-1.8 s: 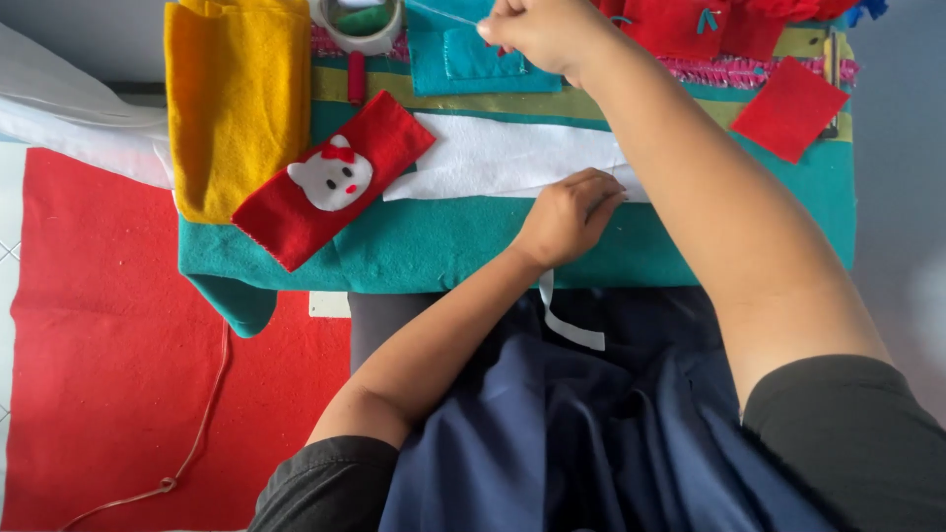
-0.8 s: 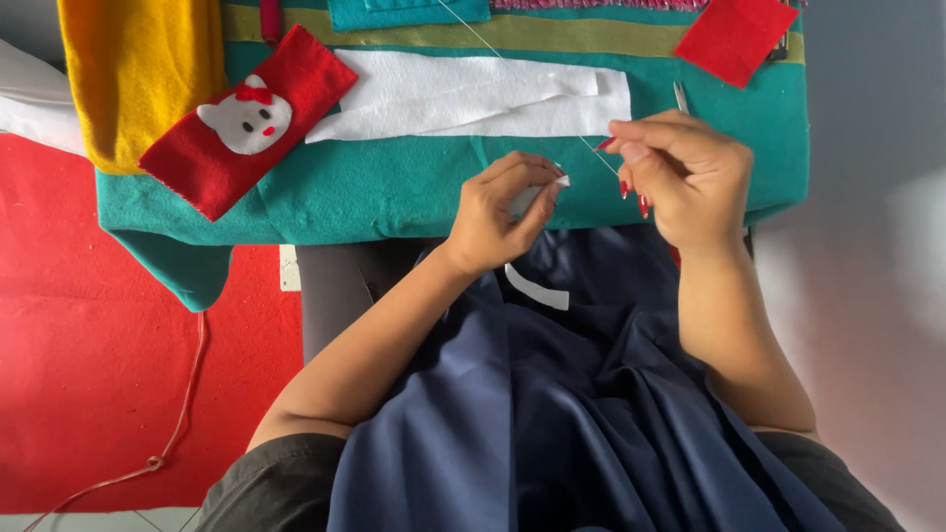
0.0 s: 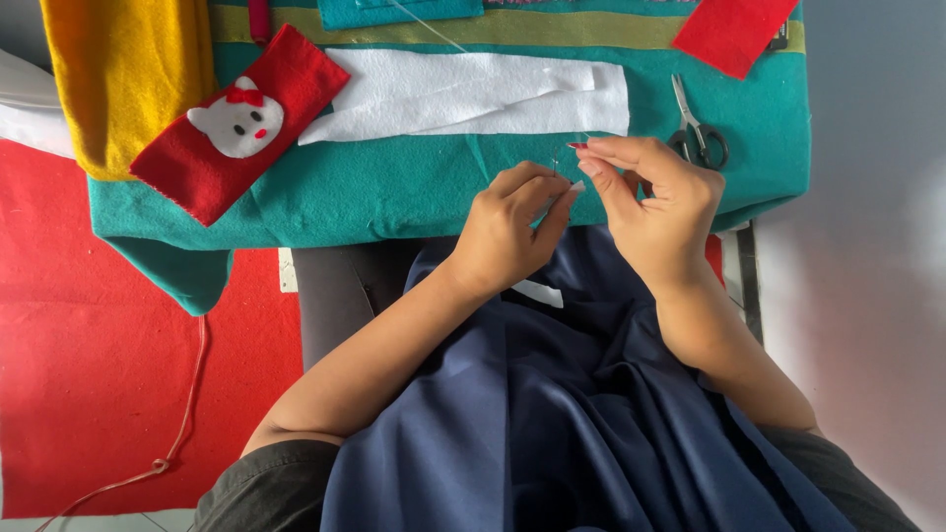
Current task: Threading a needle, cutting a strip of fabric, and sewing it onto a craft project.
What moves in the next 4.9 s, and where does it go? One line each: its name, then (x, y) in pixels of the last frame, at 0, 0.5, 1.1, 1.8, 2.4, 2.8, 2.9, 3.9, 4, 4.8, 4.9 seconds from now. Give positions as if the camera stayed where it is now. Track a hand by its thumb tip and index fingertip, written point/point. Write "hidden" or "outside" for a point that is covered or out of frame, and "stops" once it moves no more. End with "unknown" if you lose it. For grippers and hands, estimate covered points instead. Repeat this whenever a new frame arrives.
white thread: (510, 89) (506, 90) (507, 89) (462, 81) stops
right hand: (579, 151)/(586, 146) (582, 151)/(579, 156) (578, 156)/(599, 124) (571, 159)/(588, 121) (574, 160)/(602, 125) stops

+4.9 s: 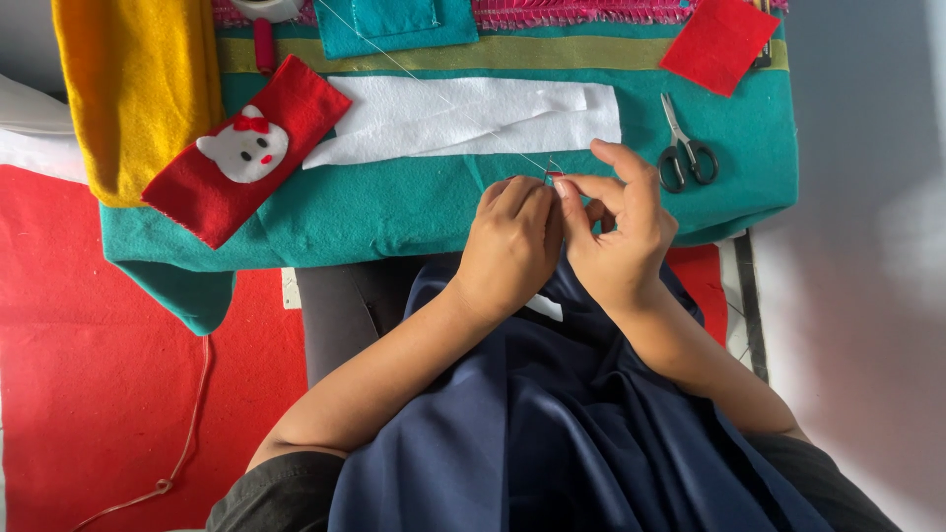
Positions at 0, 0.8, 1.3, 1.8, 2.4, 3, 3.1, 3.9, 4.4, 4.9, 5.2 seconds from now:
sewing needle: (545, 179) (546, 181) (519, 156) (546, 184) hidden hidden hidden hidden hidden hidden hidden
white thread: (454, 105) (463, 96) (477, 96) (465, 101) (431, 114) (466, 100) (464, 99) (443, 110) (442, 106) (477, 96) (456, 101)
right hand: (566, 177)/(593, 147) (561, 177)/(593, 144) (567, 173)/(572, 161) (578, 174)/(584, 185) (565, 186)/(567, 188) stops

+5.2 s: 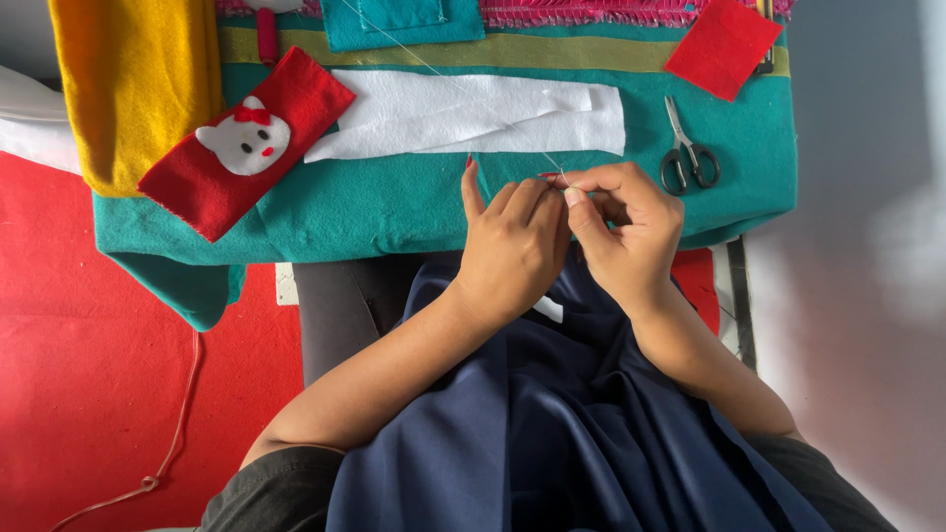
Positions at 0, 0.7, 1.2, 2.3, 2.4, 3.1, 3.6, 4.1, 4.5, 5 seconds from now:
white thread: (466, 96) (444, 113) (447, 110) (441, 106) (437, 102) (469, 119) (458, 111) stops
left hand: (564, 208)/(555, 202) (565, 209)/(554, 202) (563, 209)/(554, 200) (567, 211)/(558, 207) (565, 210)/(556, 207) (555, 226)/(547, 227) (556, 229)/(548, 230) (557, 227)/(553, 226) (557, 225)/(556, 222) (554, 220)/(557, 215)
right hand: (577, 183)/(576, 186) (575, 183)/(577, 186) (575, 180)/(574, 183) (570, 171)/(574, 176) (578, 168)/(579, 174) (575, 187)/(580, 194) (554, 199)/(560, 211) (559, 196)/(563, 211) (560, 195)/(565, 210) (557, 186)/(559, 196)

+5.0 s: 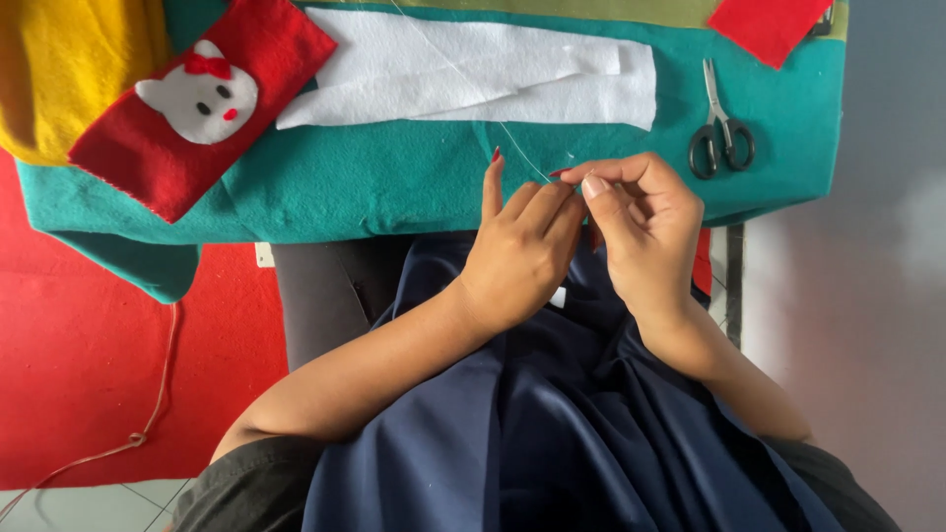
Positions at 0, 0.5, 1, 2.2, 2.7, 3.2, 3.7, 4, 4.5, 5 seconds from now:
narrow white felt strip: (557, 297) (552, 296) (551, 294) (547, 287) (546, 284) (544, 281) (543, 276) (539, 274) (532, 280) (506, 265)
sewing needle: hidden hidden hidden hidden hidden (569, 175) (557, 164) (535, 168) (505, 178) (496, 175)
white thread: (469, 81) (470, 78) (467, 75) (429, 24) (428, 28) (448, 48) (449, 44) (451, 63) (413, 11) (410, 25)
left hand: (574, 212)/(578, 205) (561, 211)/(563, 207) (553, 210)/(556, 204) (550, 209)/(559, 193) (547, 193)/(547, 202) (565, 207)/(557, 207) (558, 198)/(547, 208) (531, 192)/(517, 209) (518, 213)/(501, 237) (504, 203)/(496, 214)
right hand: (585, 178)/(585, 188) (571, 167)/(572, 177) (574, 162)/(574, 173) (576, 156)/(569, 170) (570, 156)/(560, 168) (587, 136)/(577, 145) (650, 103)/(641, 112) (630, 59)/(619, 60) outside outside

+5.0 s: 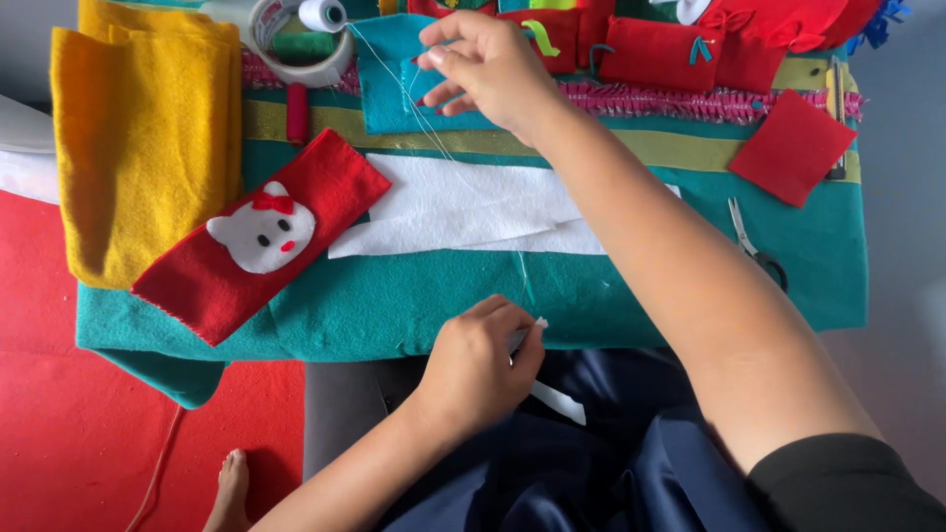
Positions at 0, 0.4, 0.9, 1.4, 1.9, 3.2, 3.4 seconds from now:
narrow white felt strip: (541, 392) (523, 367) (545, 308) (521, 395) (528, 355) (540, 455) (534, 446)
sewing needle: (531, 299) (506, 252) (562, 250) (613, 272) (541, 291) (558, 392) (551, 384)
white thread: (451, 160) (482, 156) (489, 165) (524, 164) (489, 162) (482, 268) (476, 259)
black-handled scissors: (745, 244) (745, 244) (745, 244) (745, 244) (745, 244) (548, 165) (487, 149)
left hand: (538, 327)/(530, 337) (525, 284)/(526, 302) (568, 303)/(565, 316) (619, 313)/(594, 332) (567, 335)/(556, 359) (588, 443)/(575, 449) (580, 433)/(570, 443)
right hand: (432, 55)/(422, 44) (684, 207)/(669, 217) (398, 397)/(388, 398) unknown

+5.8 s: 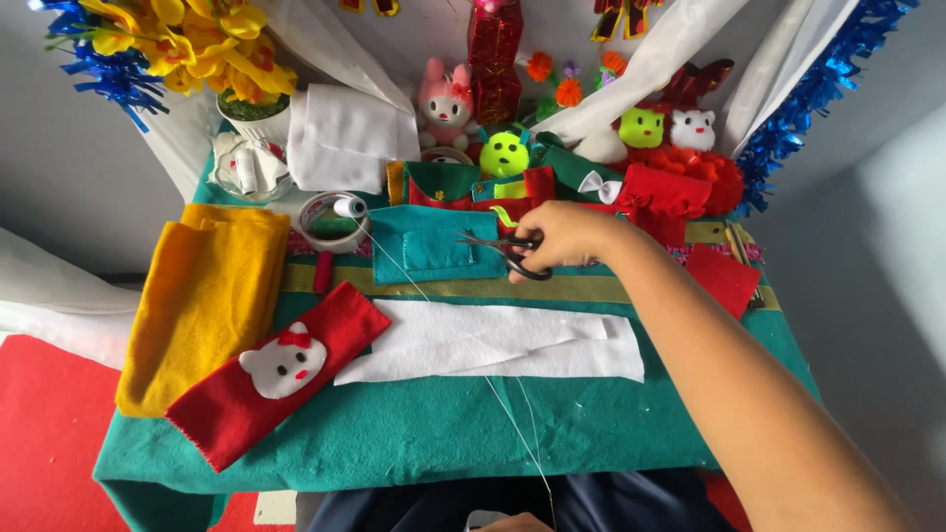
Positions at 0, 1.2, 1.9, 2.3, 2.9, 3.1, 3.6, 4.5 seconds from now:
narrow white felt strip: hidden hidden hidden (562, 527) outside outside (549, 519) (558, 528)
sewing needle: hidden hidden hidden (533, 488) (544, 508) (547, 510) (532, 483) (544, 494)
white thread: hidden hidden hidden (525, 416) (525, 432) (529, 437) (584, 438) (601, 443)
black-handled scissors: (501, 247) (437, 276) (661, 301) (667, 316) stops
right hand: (513, 277)/(516, 259) (442, 292)/(466, 277) (673, 325)/(682, 305) (664, 361)/(661, 361) (548, 430)/(530, 481) (541, 434)/(524, 471) (618, 353)/(617, 381) (666, 381)/(633, 409)

